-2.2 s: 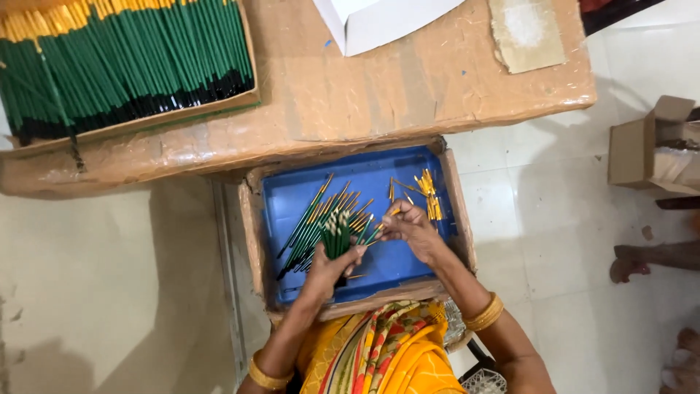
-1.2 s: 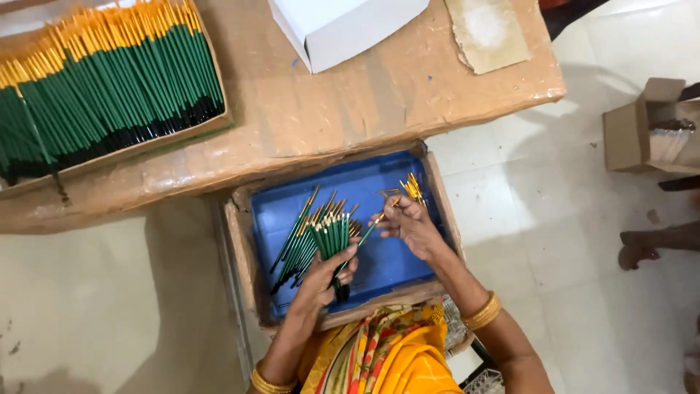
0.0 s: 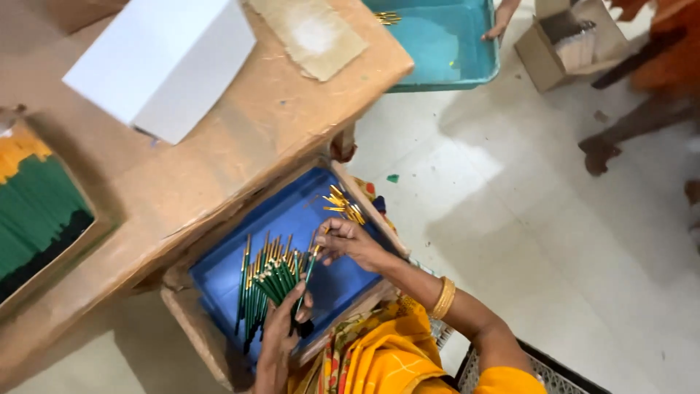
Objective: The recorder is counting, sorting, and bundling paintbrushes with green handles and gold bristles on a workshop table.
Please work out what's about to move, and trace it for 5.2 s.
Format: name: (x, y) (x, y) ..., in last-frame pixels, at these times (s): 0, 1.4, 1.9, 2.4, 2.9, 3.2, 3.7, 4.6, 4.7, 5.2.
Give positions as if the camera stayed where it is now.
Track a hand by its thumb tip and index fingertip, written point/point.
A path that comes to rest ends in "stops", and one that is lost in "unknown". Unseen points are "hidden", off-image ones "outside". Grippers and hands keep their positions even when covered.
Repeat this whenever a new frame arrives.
bundle of green brush handles: (283, 285) (263, 303) (259, 302) (258, 318) (263, 301) (266, 298) (275, 310) (271, 290) (272, 290) (273, 305)
green paintbrush with gold tip: (308, 271) (298, 318) (298, 318) (298, 318) (298, 318) (298, 318) (298, 318) hidden hidden hidden
left hand: (301, 285)/(304, 276) (275, 304)/(276, 298) (278, 302)/(283, 289) (272, 317)/(266, 307) (282, 302)/(285, 290) (283, 300)/(288, 289) (287, 310)/(276, 302) (290, 294)/(295, 284) (293, 293)/(298, 282) (285, 306)/(273, 294)
right hand: (322, 238)/(319, 238) (322, 198)/(316, 193) (295, 247)/(295, 247) (348, 215)/(344, 210) (311, 238)/(312, 238) (302, 250)/(303, 252) (324, 232)/(329, 227) (308, 237)/(308, 241) (308, 244)/(311, 246) (329, 199)/(327, 187)

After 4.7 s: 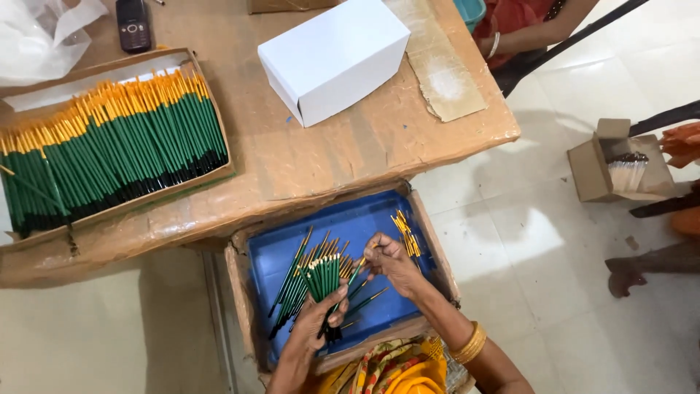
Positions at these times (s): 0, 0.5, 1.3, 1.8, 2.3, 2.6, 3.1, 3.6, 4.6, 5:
bundle of green brush handles: (324, 280) (315, 296) (323, 275) (329, 276) (335, 285) (319, 297) (315, 287) (316, 281) (333, 299) (312, 288)
left hand: (343, 289)/(347, 282) (325, 300)/(318, 286) (341, 283)/(344, 272) (347, 282)/(353, 275) (353, 290)/(354, 283) (323, 302)/(317, 290) (335, 293)/(332, 277) (336, 287)/(337, 274) (324, 315)/(335, 293) (321, 296)/(327, 289)
right hand: (368, 250)/(369, 253) (386, 220)/(387, 209) (381, 231)/(381, 228) (376, 241)/(375, 244) (370, 257)/(371, 260) (399, 224)/(398, 219) (391, 224)/(395, 221) (372, 252)/(372, 247) (385, 238)/(380, 228) (369, 233)/(369, 230)

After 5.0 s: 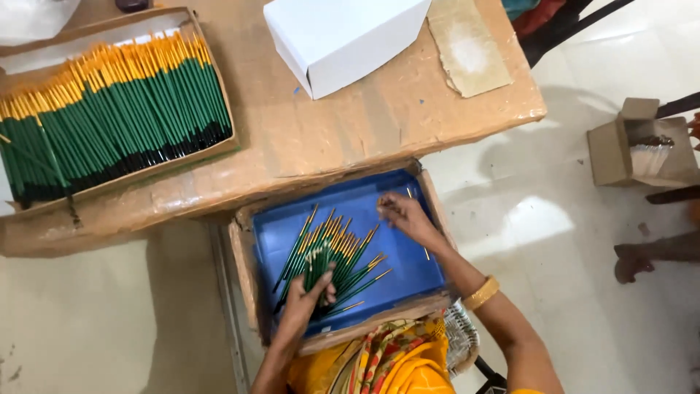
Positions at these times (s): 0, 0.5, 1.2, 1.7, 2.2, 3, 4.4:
bundle of green brush handles: (318, 266) (328, 260) (311, 270) (335, 258) (338, 275) (332, 265) (314, 276)
left hand: (327, 274)/(333, 267) (350, 266)/(351, 259) (324, 272)/(319, 260) (350, 263)/(357, 257) (338, 286)/(347, 263) (348, 273)/(352, 267) (323, 283)/(326, 276)
right hand: (379, 213)/(379, 210) (374, 232)/(374, 233) (401, 210)/(398, 201) (388, 224)/(384, 227) (383, 232)/(383, 230) (380, 236)/(378, 236) (401, 220)/(403, 221)

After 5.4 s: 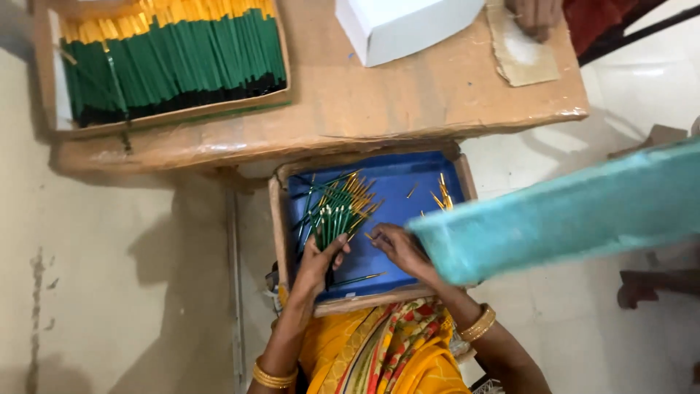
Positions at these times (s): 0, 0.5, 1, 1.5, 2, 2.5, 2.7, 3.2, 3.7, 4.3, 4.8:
bundle of green brush handles: (331, 228) (316, 249) (317, 250) (343, 244) (332, 244) (333, 239) (343, 232) (353, 233) (333, 246) (356, 232) (356, 243)
pile of gold brush tips: (366, 200) (366, 200) (366, 200) (381, 191) (413, 181) stops
left hand: (343, 237)/(341, 240) (330, 254)/(336, 247) (337, 260)/(340, 251) (336, 261)/(334, 236) (343, 251)/(347, 248) (347, 248)/(348, 237) (360, 243)/(363, 234) (375, 243)/(379, 236) (344, 252)/(348, 251) (366, 243)/(374, 236) (366, 251)/(368, 241)
right hand: (373, 244)/(375, 240) (359, 227)/(356, 227) (361, 230)/(362, 227) (383, 221)/(384, 210) (396, 220)/(384, 211) (419, 215)/(410, 208) (404, 209)/(403, 205) (396, 219)/(397, 221) (404, 214)/(396, 202) (403, 205)/(399, 208) (384, 221)/(383, 224)

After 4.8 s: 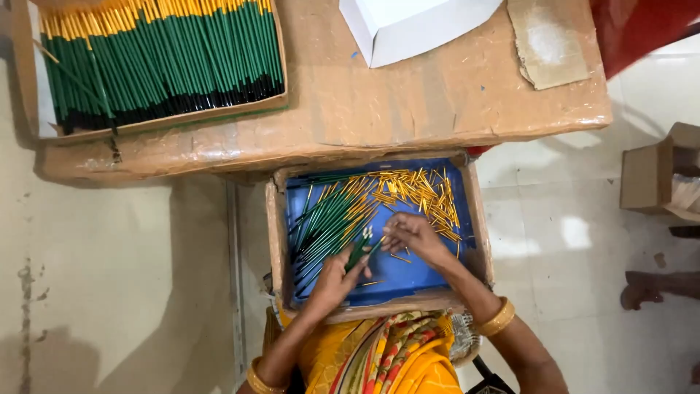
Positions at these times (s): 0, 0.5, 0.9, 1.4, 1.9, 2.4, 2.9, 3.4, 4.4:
bundle of green brush handles: (358, 252) (331, 251) (332, 245) (341, 240) (326, 254) (348, 242) (337, 251) (328, 247) (347, 229)
left hand: (368, 260)/(371, 250) (342, 258)/(342, 261) (345, 257)/(343, 240) (362, 254)/(366, 248) (333, 263)/(338, 258) (361, 253)/(371, 247) (339, 261)/(331, 241) (344, 256)/(344, 237) (361, 238)/(368, 229)
right hand: (388, 229)/(386, 232) (395, 215)/(388, 203) (397, 207)/(398, 201) (386, 225)/(385, 227) (393, 215)/(388, 203) (394, 213)/(390, 215) (386, 200)/(381, 189) (401, 201)/(397, 195) (403, 203)/(399, 202)

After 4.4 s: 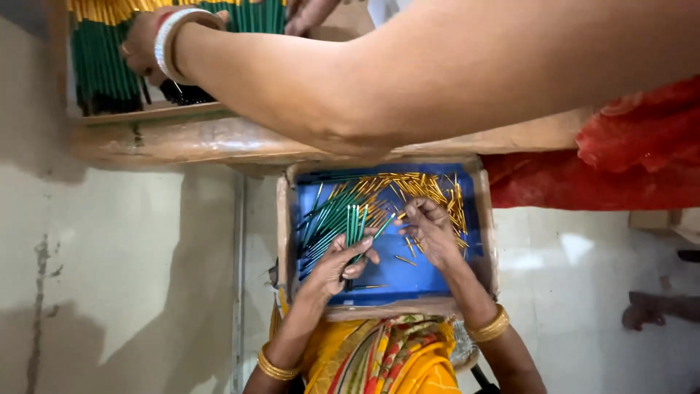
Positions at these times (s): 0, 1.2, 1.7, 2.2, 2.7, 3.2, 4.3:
bundle of green brush handles: (354, 230) (359, 238) (360, 251) (340, 250) (351, 245) (341, 255) (346, 265)
green paintbrush with gold tip: (382, 229) (391, 252) hidden hidden hidden hidden hidden
green paintbrush with gold tip: hidden (379, 239) (381, 253) (371, 255) hidden hidden hidden
left hand: (367, 241)/(376, 232) (368, 255)/(373, 242) (372, 263)/(376, 254) (347, 266)/(351, 253) (364, 261)/(370, 253) (344, 265)/(348, 261) (354, 266)/(355, 258)
right hand: (413, 208)/(409, 208) (408, 212)/(410, 211) (396, 231)/(395, 235) (403, 198)/(402, 198) (392, 229)/(392, 231) (397, 206)/(398, 199) (402, 210)/(403, 201)

